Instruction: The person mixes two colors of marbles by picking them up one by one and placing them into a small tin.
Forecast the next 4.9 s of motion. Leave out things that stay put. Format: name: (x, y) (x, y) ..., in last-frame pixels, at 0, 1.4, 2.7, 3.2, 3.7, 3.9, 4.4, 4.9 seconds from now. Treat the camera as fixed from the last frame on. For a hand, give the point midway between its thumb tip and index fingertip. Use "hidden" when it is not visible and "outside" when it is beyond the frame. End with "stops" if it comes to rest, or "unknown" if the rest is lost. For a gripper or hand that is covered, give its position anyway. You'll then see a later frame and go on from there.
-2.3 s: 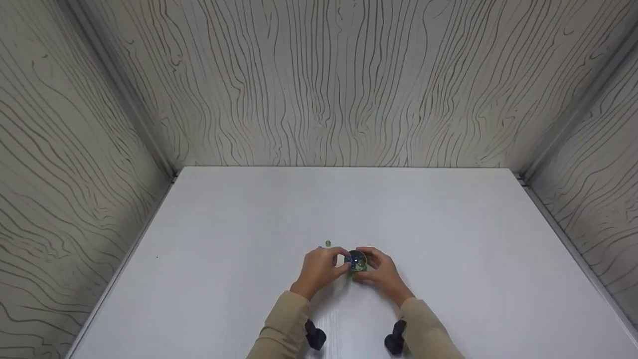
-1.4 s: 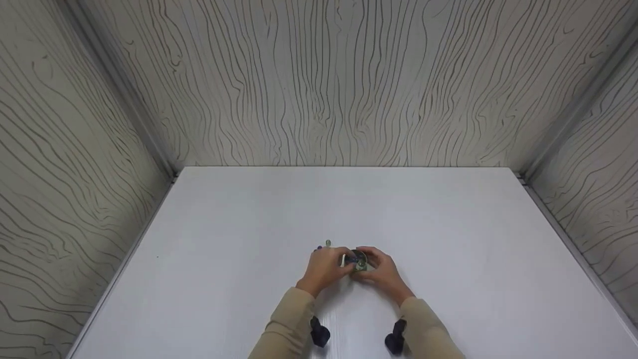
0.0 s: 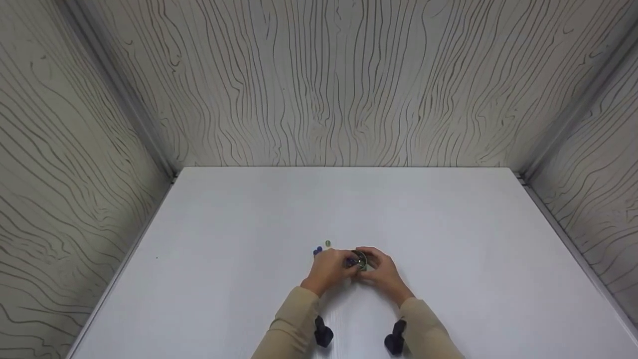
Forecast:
left hand: (364, 272) (348, 268) (334, 268) stops

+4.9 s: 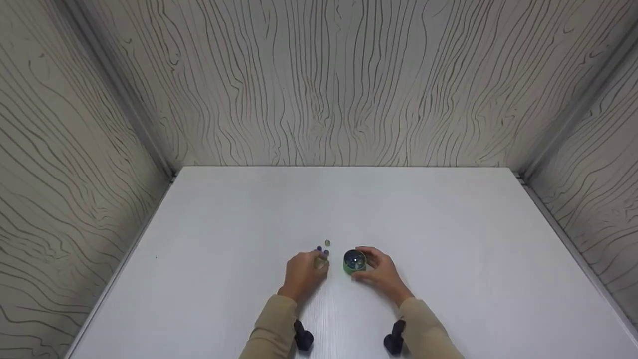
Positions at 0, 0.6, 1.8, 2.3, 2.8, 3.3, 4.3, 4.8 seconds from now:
green glass marble: (324, 259) (327, 262) (331, 264) (334, 263) (336, 262) (340, 260) (351, 257) (354, 258)
left hand: (334, 269) (336, 273) (339, 275) (342, 273) (345, 271) (348, 268) (358, 266) (360, 267)

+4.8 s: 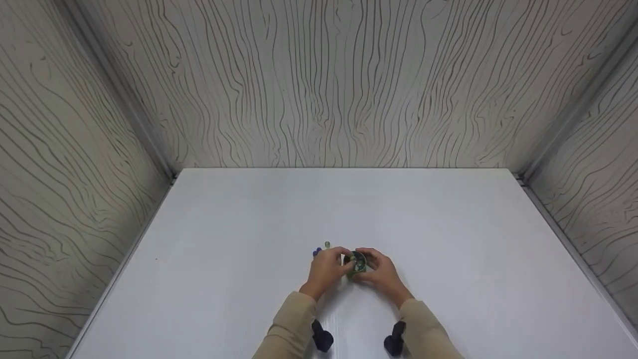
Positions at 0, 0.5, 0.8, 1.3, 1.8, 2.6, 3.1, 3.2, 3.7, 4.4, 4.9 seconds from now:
left hand: (360, 268) (360, 269) (358, 268) (352, 268) (341, 266) (332, 268) (326, 268) stops

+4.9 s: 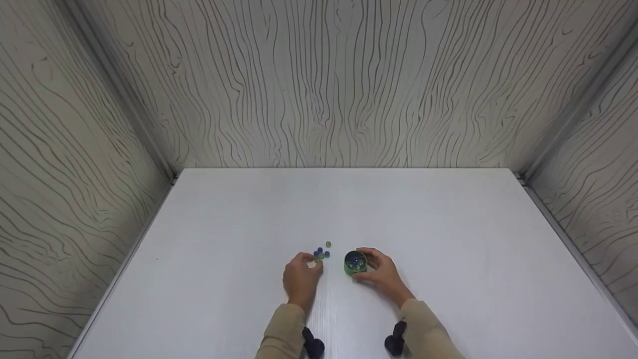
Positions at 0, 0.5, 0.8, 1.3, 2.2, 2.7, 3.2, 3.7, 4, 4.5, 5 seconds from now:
green glass marble: (318, 259) (318, 259) (318, 259) (320, 259) (322, 259) (325, 256) (328, 255) (332, 254) (335, 253) (339, 254) (344, 253)
left hand: (325, 269) (325, 269) (325, 270) (326, 269) (329, 267) (331, 265) (335, 264) (339, 262) (342, 263) (346, 263) (350, 264)

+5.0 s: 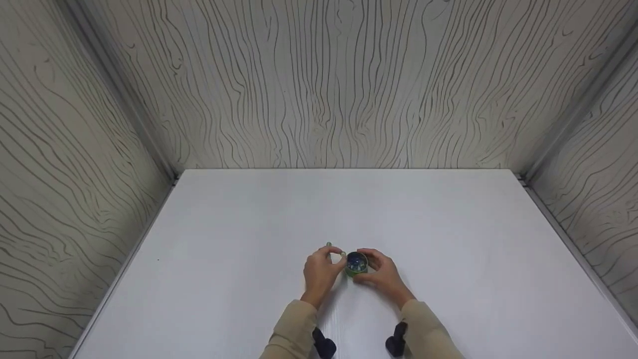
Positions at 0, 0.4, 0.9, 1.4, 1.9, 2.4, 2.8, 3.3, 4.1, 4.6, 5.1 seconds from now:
left hand: (351, 264) (352, 266) (354, 266) (357, 269) (353, 269) (344, 267) (340, 266) (335, 261) (335, 254) stops

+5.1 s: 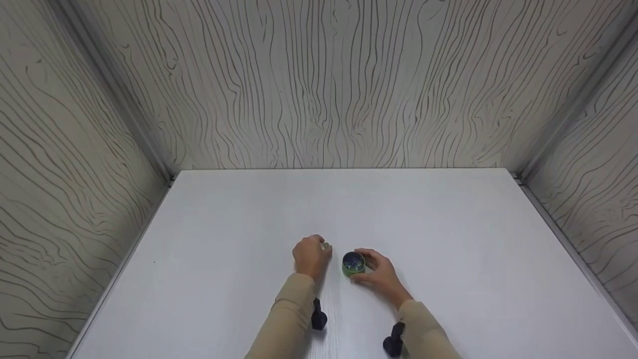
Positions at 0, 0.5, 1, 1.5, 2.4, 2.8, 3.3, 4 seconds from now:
green glass marble: (326, 244) (326, 244) (325, 244) (326, 243) (322, 240) (322, 240) (331, 245) (339, 250)
left hand: (333, 253) (333, 253) (332, 254) (333, 252) (328, 248) (330, 249) (337, 253) (345, 258)

